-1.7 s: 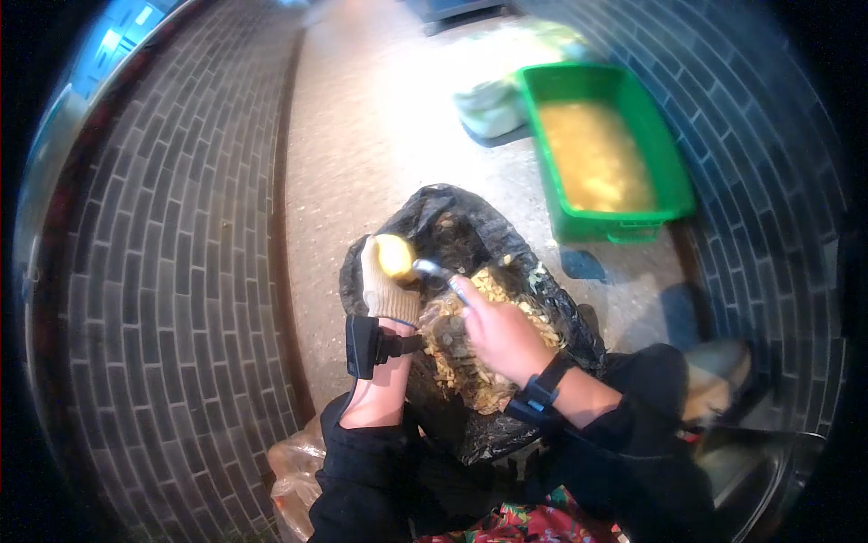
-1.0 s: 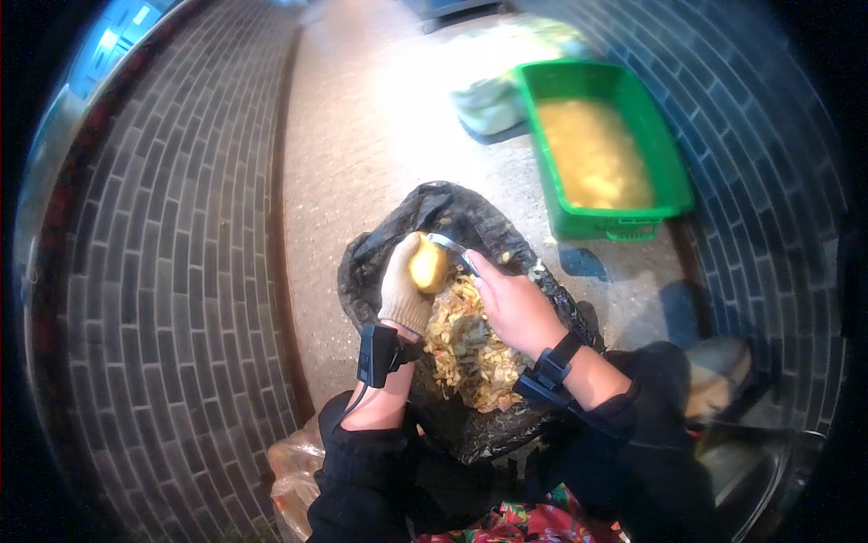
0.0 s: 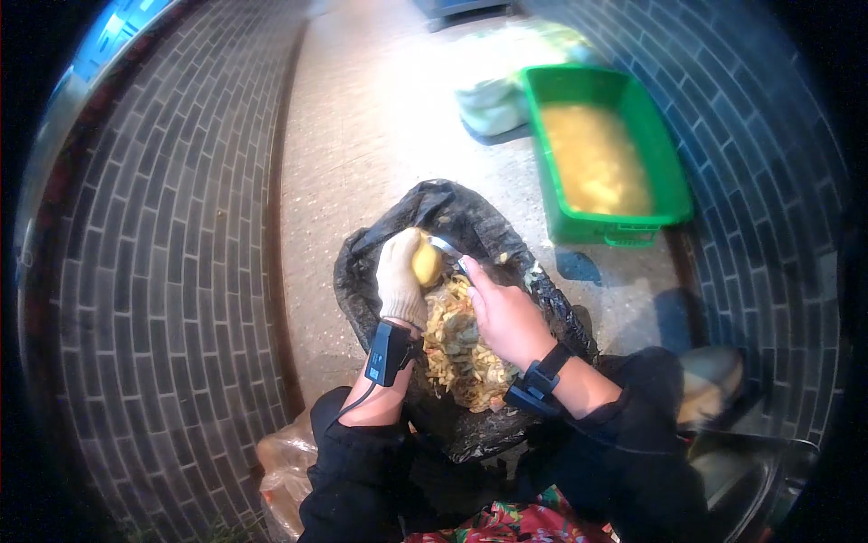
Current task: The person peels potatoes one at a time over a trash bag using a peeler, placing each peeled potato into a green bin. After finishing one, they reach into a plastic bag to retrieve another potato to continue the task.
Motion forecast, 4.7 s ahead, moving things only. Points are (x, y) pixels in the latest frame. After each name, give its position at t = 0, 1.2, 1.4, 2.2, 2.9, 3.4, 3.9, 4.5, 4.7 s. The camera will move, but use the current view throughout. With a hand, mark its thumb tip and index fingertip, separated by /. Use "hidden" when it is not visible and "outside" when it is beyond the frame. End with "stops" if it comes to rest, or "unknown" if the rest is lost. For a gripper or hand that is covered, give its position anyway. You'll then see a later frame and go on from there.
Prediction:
yellow potato: (427, 262) (434, 265) (425, 266) (415, 252) (428, 265) (395, 248) (436, 258) (399, 255) (410, 250)
metal vegetable peeler: (454, 254) (460, 245) (449, 262) (464, 244) (454, 263) (435, 276) (464, 240) (433, 297) (455, 254)
left hand: (407, 236)/(414, 235) (419, 237)/(431, 239) (405, 240)/(411, 241) (388, 229)/(408, 231) (410, 234)/(423, 242) (371, 227)/(399, 235) (417, 228)/(446, 243) (373, 233)/(399, 239) (384, 223)/(408, 228)
right hand: (470, 293)/(467, 261) (481, 279)/(474, 249) (466, 304)/(466, 268) (488, 282)/(482, 252) (467, 308)/(470, 272) (461, 321)/(454, 283) (485, 281)/(481, 247) (448, 339)/(445, 299) (480, 298)/(470, 260)

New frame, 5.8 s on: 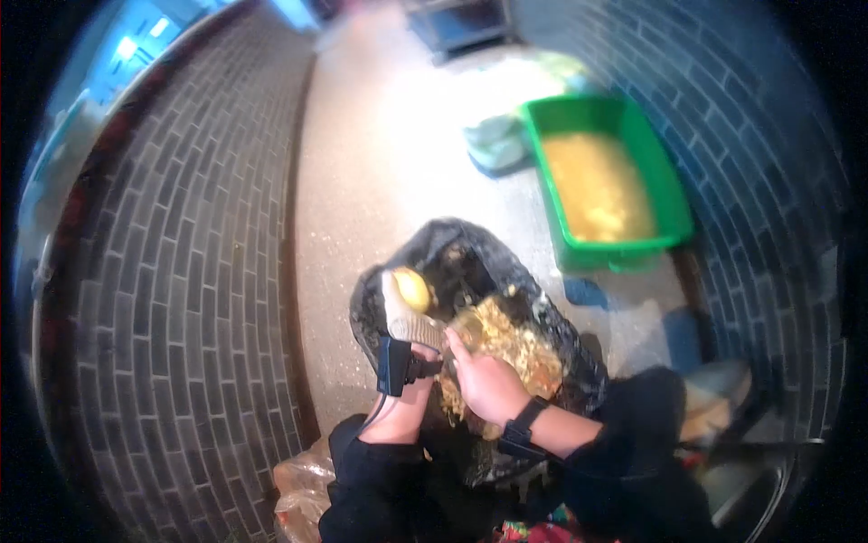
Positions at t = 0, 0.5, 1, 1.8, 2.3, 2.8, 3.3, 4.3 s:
yellow potato: (411, 289) (433, 295) (388, 338) (424, 306) (413, 288) (432, 286) (398, 274) (399, 285)
metal vegetable peeler: (443, 330) (465, 287) (423, 323) (445, 298) (441, 333) (458, 282) (437, 304) (428, 324)
left hand: (379, 275)/(402, 270) (411, 271)/(434, 272) (366, 312)/(393, 314) (409, 281)/(425, 287) (387, 273)/(408, 276) (410, 262)/(425, 261) (367, 261)/(393, 258) (372, 273)/(393, 275)
right hand: (457, 370)/(457, 334) (486, 324)/(482, 289) (456, 350)/(439, 322) (465, 330)/(459, 300) (453, 367)/(448, 334) (482, 310)/(474, 281) (464, 334)/(456, 305) (444, 360)/(439, 326)

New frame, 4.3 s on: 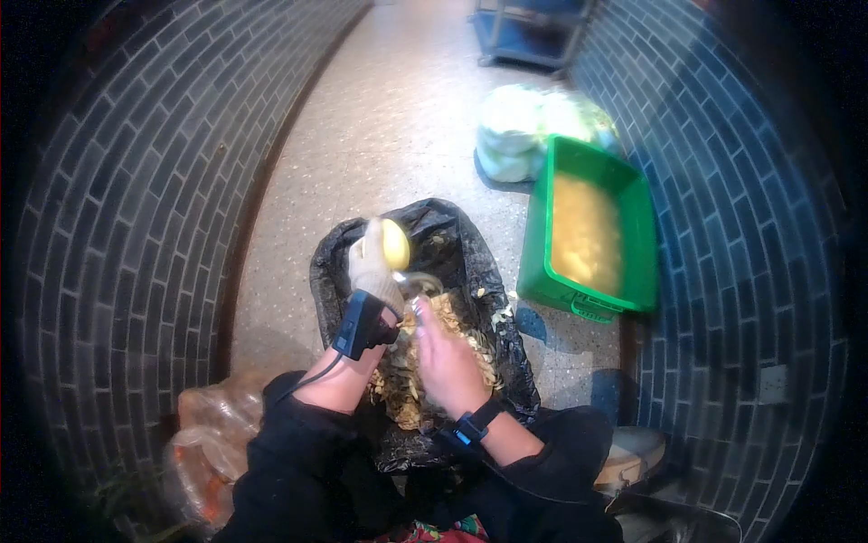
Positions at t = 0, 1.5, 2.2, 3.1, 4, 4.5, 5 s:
yellow potato: (393, 244) (422, 261) (419, 254) (410, 254) (382, 253) (419, 262) (390, 249)
metal vegetable peeler: (416, 292) (456, 251) (461, 250) (455, 256) (409, 305) (457, 257) (410, 304)
left hand: (373, 222)/(389, 232) (415, 225)/(429, 244) (409, 220)/(419, 233) (390, 219)/(416, 232) (360, 226)/(386, 241) (404, 224)/(422, 235) (366, 218)/(393, 230)
right hand: (421, 334)/(426, 298) (472, 289)/(471, 261) (475, 293)/(477, 262) (469, 295)/(471, 265) (422, 339)/(423, 307) (470, 298)/(470, 264) (423, 344)/(422, 312)

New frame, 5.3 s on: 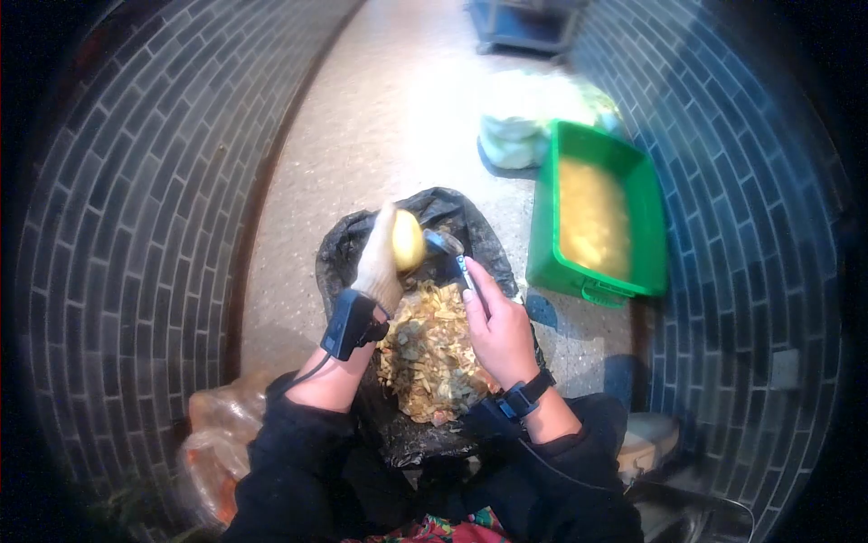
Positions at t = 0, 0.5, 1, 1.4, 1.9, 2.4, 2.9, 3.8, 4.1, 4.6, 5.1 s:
yellow potato: (407, 239) (410, 240) (431, 256) (402, 242) (423, 249) (409, 247) (409, 240) (425, 244) (385, 231) (420, 250) (428, 249)
metal vegetable peeler: (453, 251) (443, 265) (464, 244) (432, 272) (462, 241) (443, 259) (464, 248) (455, 246) (421, 284) (455, 253) (465, 246)
left hand: (384, 205)/(410, 218) (385, 204)/(408, 223) (427, 225)/(430, 230) (379, 210)/(402, 227) (404, 211)/(431, 224) (381, 210)/(412, 225) (379, 207)/(414, 220) (408, 209)/(421, 221) (363, 207)/(395, 220) (413, 210)/(427, 223) (414, 212)/(427, 219)
right hand: (469, 295)/(471, 263) (460, 306)/(459, 274) (478, 288)/(478, 255) (446, 316)/(448, 277) (477, 282)/(478, 250) (451, 311)/(455, 273) (480, 285)/(480, 251) (473, 291)/(471, 257) (440, 321)/(436, 289) (468, 298)/(469, 263) (482, 289)/(483, 256)

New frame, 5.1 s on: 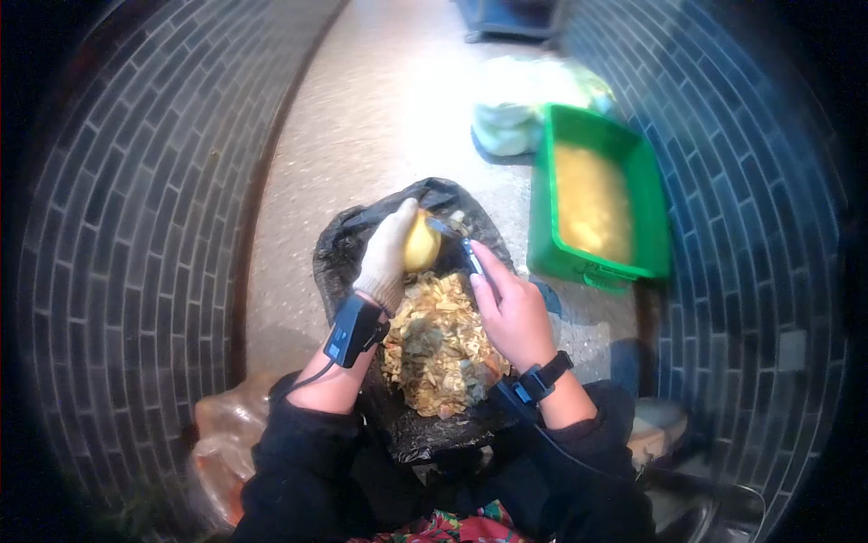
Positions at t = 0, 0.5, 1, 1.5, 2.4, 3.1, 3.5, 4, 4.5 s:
yellow potato: (422, 242) (388, 233) (415, 239) (396, 231) (393, 232) (389, 225) (423, 243) (386, 220) (401, 231)
metal vegetable peeler: (458, 236) (421, 268) (454, 237) (430, 259) (425, 262) (417, 279) (465, 230) (426, 267) (437, 245)
left hand: (405, 204)/(420, 211) (363, 208)/(394, 219) (396, 207)/(420, 214) (363, 212)/(397, 217) (361, 213)/(393, 217) (357, 207)/(392, 213) (407, 208)/(435, 215) (363, 196)/(399, 210) (385, 199)/(411, 208)
right hand: (477, 280)/(477, 246) (429, 319)/(432, 277) (475, 275)/(474, 242) (439, 313)/(445, 272) (434, 314)/(436, 272) (424, 322)/(430, 280) (489, 270)/(485, 241) (451, 306)/(445, 270) (451, 294)/(453, 257)

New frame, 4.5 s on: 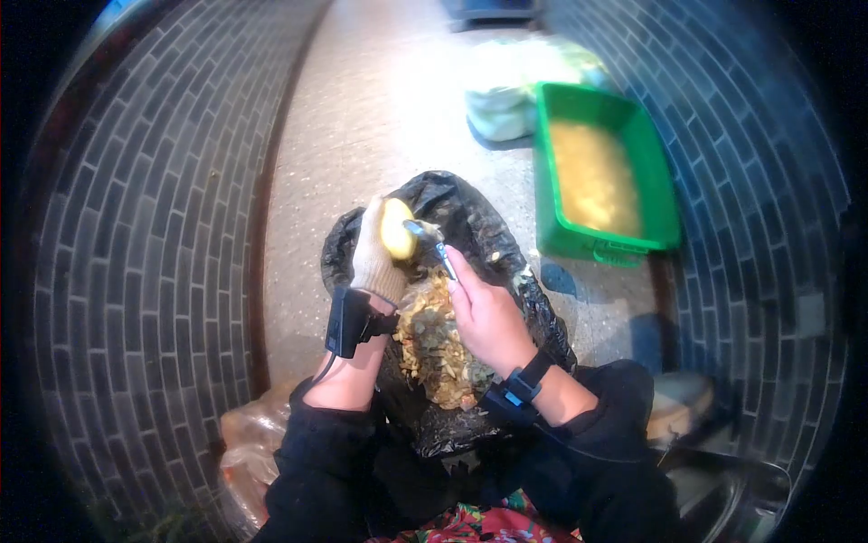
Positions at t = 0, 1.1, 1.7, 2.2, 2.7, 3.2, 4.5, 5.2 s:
yellow potato: (397, 228) (392, 227) (376, 227) (372, 228) (394, 228) (383, 226) (376, 222) (374, 215)
metal vegetable peeler: (433, 239) (442, 232) (410, 272) (415, 258) (438, 234) (419, 268) (427, 248) (431, 238)
left hand: (378, 199)/(406, 204) (369, 200)/(389, 208) (342, 206)/(384, 216) (335, 211)/(383, 207) (355, 204)/(386, 207) (360, 206)/(391, 215) (343, 206)/(380, 209) (339, 197)/(376, 199)
right hand: (451, 286)/(450, 249) (458, 277)/(460, 240) (427, 315)/(424, 276) (429, 308)/(436, 261) (451, 285)/(456, 239) (436, 316)/(437, 273) (439, 302)/(441, 254) (448, 294)/(455, 248)

